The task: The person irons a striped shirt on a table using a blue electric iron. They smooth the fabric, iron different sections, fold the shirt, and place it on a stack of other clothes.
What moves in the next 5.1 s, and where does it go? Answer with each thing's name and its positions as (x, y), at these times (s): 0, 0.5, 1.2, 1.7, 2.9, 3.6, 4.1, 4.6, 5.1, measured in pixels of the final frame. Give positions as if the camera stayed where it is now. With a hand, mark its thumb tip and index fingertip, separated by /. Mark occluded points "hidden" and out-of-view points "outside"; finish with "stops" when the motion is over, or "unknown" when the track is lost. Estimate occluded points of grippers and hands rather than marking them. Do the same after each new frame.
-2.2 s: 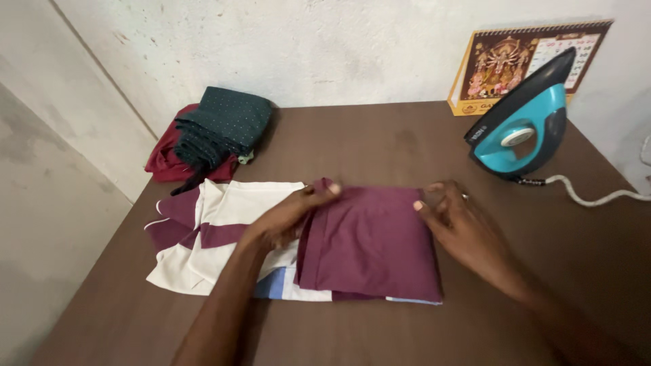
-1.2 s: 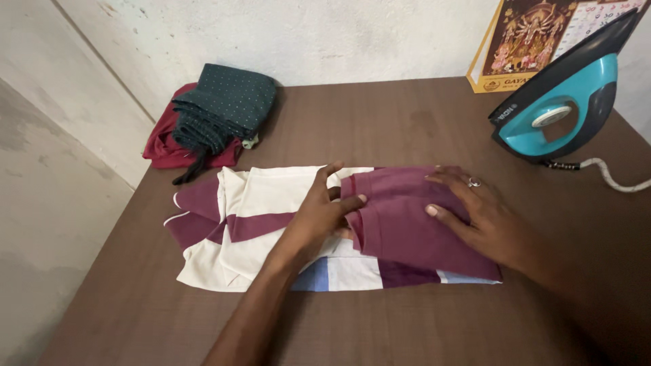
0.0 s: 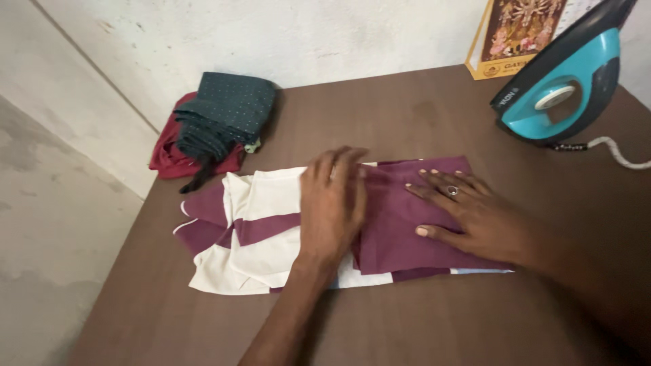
maroon, white and blue striped shirt: (356, 224) (339, 232) stops
blue electric iron: (559, 83) (559, 83) (559, 83) (578, 74) (574, 78) (467, 178) (447, 220) (438, 193) (453, 231)
left hand: (360, 178)/(360, 153) (413, 215)/(401, 176) (412, 215)/(403, 171) (415, 211)/(404, 170) (417, 206)/(402, 169) (361, 186)/(360, 175) (360, 186)/(359, 175) (357, 187)/(355, 174) (356, 187)/(355, 166)
right hand: (426, 237)/(413, 184) (426, 232)/(417, 181) (551, 125)/(593, 85) (558, 121)/(645, 73) (596, 87)/(626, 68) (463, 158)/(473, 122) (427, 212)/(434, 169) (409, 177)/(421, 148) (424, 234)/(427, 187)

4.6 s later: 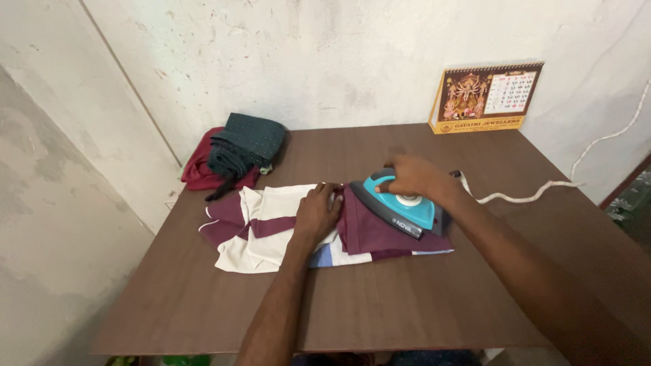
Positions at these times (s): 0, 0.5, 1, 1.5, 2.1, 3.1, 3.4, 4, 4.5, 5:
blue electric iron: (399, 204) (409, 227) (399, 208) (407, 221) (400, 212) (396, 210) (400, 214) (398, 208) (405, 226) (393, 198)
left hand: (341, 197)/(339, 189) (340, 196)/(339, 182) (340, 194)/(338, 184) (338, 194)/(337, 187) (339, 195)/(338, 188) (337, 198)/(337, 194) (337, 198)/(337, 194) (334, 197)/(335, 193) (331, 196)/(331, 191) (302, 192)/(301, 184)
right hand: (377, 190)/(386, 172) (388, 225)/(390, 196) (377, 194)/(388, 173) (388, 221)/(388, 193) (382, 203)/(387, 179) (377, 198)/(385, 174) (380, 207)/(384, 181) (375, 189)/(391, 167) (381, 220)/(387, 192) (372, 183)/(385, 158)

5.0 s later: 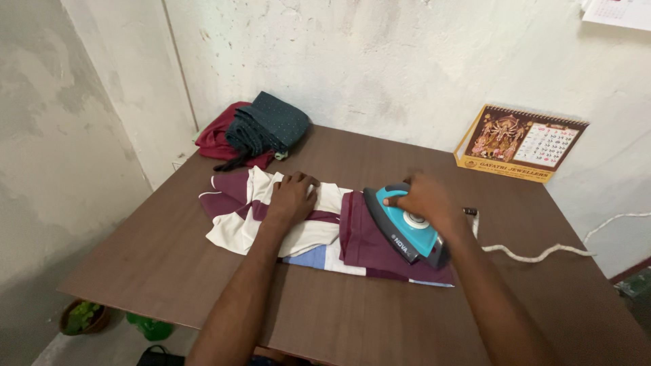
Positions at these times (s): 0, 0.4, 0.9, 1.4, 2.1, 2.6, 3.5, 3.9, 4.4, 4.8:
blue electric iron: (404, 224) (414, 248) (409, 231) (410, 241) (410, 249) (411, 249) (405, 230) (405, 228) (407, 233) (405, 221)
right hand: (387, 203)/(406, 183) (388, 231)/(408, 207) (391, 212)/(407, 190) (388, 226)/(404, 202) (390, 235)/(410, 207) (391, 235)/(410, 207) (387, 210)/(404, 189) (389, 214)/(399, 190) (391, 222)/(400, 199) (389, 206)/(402, 183)

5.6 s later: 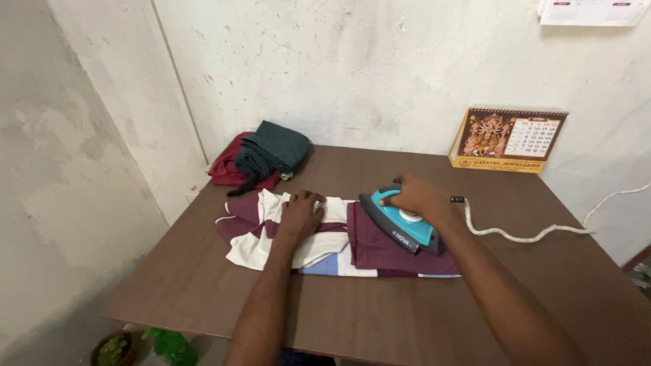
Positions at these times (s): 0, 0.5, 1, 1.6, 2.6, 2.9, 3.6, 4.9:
blue electric iron: (401, 221) (400, 236) (399, 229) (398, 231) (398, 217) (407, 235) (402, 227) (464, 175)
right hand: (382, 204)/(395, 182) (383, 227)/(386, 204) (382, 218)/(393, 196) (380, 221)/(390, 196) (378, 204)/(389, 181) (393, 234)/(393, 208) (385, 217)/(395, 195) (471, 185)/(487, 181)

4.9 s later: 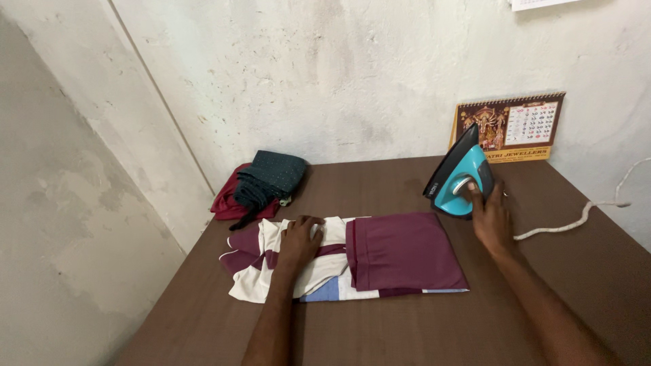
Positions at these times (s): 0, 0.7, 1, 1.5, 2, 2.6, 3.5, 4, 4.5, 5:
maroon, white and blue striped shirt: (344, 257) (344, 257) (346, 262) (318, 259) (344, 254) (328, 257) (329, 256) (381, 259) stops
left hand: (321, 232)/(321, 223) (323, 223)/(326, 213) (339, 222)/(346, 216) (356, 221)/(370, 215) (408, 219)/(392, 198) (289, 246)/(289, 238) (368, 267)/(362, 233) (377, 231)/(378, 219) (360, 233)/(356, 219) (360, 232)/(355, 220)
right hand: (472, 186)/(491, 179) (427, 230)/(459, 220) (430, 239)/(449, 242) (390, 225)/(388, 223) (448, 189)/(442, 192) (436, 198)/(429, 201) (422, 209)/(417, 213) (398, 240)/(404, 218) (436, 200)/(465, 178) (469, 198)/(488, 193)

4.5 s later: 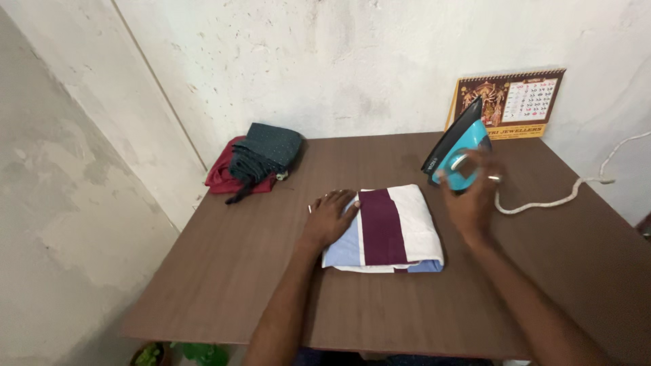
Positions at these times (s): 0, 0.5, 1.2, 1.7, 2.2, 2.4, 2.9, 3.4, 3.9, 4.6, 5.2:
blue electric iron: (459, 150) (460, 153) (395, 212) (384, 216) (381, 224) (380, 215) (378, 212) (380, 218) (383, 201) (385, 215) (386, 207)
left hand: (358, 206)/(353, 193) (357, 205)/(352, 194) (312, 182)/(315, 178) (326, 197)/(320, 196) (318, 194)/(315, 196) (319, 194)/(315, 195) (325, 196)/(319, 194) (319, 196)/(321, 194) stops
right hand: (435, 173)/(466, 151) (466, 172)/(485, 167) (406, 195)/(411, 174) (365, 209)/(371, 185) (362, 224)/(367, 197) (360, 203)/(370, 177) (363, 208)/(367, 184) (365, 218)/(368, 192) (365, 191)/(385, 172) (369, 215)/(379, 186) (371, 203)/(380, 179)

